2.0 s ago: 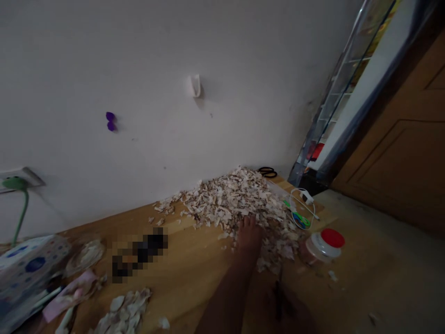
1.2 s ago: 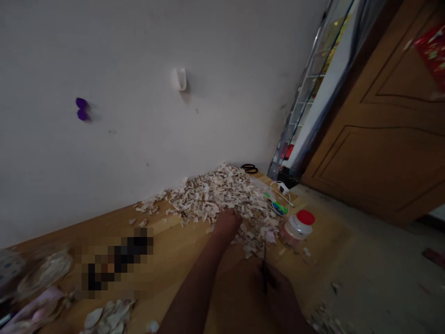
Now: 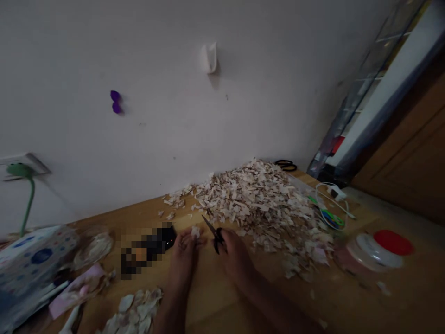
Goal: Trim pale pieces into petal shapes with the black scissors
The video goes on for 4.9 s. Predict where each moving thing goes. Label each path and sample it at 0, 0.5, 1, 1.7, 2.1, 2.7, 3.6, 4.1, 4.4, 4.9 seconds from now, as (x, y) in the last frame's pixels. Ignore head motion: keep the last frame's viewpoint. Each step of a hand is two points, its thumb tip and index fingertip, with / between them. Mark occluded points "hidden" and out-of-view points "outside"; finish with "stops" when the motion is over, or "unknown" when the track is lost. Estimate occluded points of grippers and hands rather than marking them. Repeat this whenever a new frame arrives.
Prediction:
black scissors: (216, 235) (208, 243) (209, 244) (211, 245) stops
left hand: (199, 235)/(194, 232) (193, 235)/(192, 231) (188, 234)/(186, 234) (194, 235)/(196, 234) (197, 236)/(198, 229) (190, 235)/(192, 234) (194, 235)/(195, 230) stops
right hand: (221, 243)/(216, 239) (207, 250)/(209, 242) (213, 253)/(211, 246) (213, 252)/(210, 247) (214, 249)/(212, 248) (213, 254)/(211, 247) (215, 250)/(213, 246) stops

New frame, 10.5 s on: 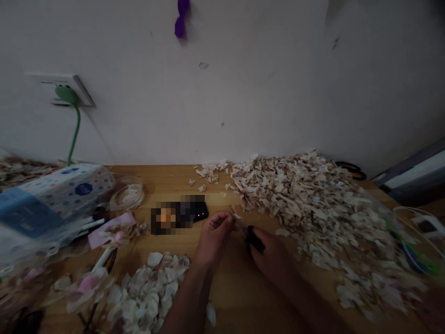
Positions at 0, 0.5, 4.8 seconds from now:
black scissors: (248, 234) (266, 232) (251, 239)
right hand: (251, 242)/(245, 237) (260, 232)/(257, 236) (254, 248)/(245, 238)

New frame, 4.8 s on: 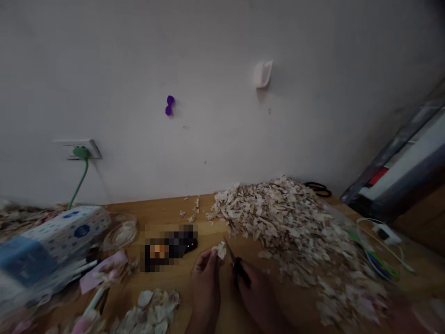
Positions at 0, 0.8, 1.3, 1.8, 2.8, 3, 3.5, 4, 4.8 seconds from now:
black scissors: (236, 263) (241, 269) (255, 270) (273, 273) (254, 264) (258, 264) (251, 268) (253, 267) (242, 272)
small pale piece: hidden (219, 247) (235, 261) hidden hidden (243, 261) (243, 274) (227, 261) (218, 253)
right hand: (239, 272)/(232, 263) (236, 278)/(237, 266) (243, 269)/(245, 264) (259, 259)/(255, 261) (257, 276)/(250, 257) (254, 276)/(246, 259) (247, 281)/(238, 266) (243, 271)/(244, 257) (248, 283)/(242, 264)

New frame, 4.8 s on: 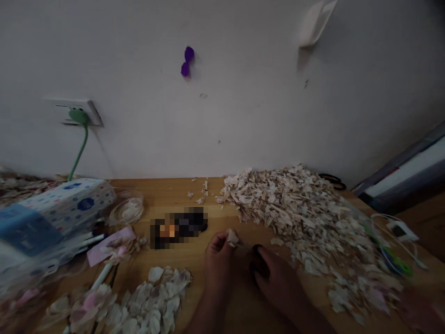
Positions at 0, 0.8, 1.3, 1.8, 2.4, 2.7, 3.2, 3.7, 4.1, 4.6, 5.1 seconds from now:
small pale piece: (233, 238) (240, 239) (243, 238) (233, 234) (233, 235) (235, 237) (236, 236) (239, 239) (239, 238) (240, 237) hidden
left hand: (234, 237)/(231, 237) (239, 236)/(237, 240) (241, 238)/(239, 241) (237, 236)/(233, 234) (237, 238)/(233, 239) (238, 239)/(236, 239) (239, 240)/(237, 238) (243, 241)/(240, 244) stops
right hand: (260, 268)/(254, 249) (264, 265)/(259, 250) (264, 266)/(257, 257) (260, 260)/(259, 265) (252, 268)/(252, 263) (257, 272)/(251, 266) (257, 270)/(251, 259) (258, 269)/(251, 257) stops

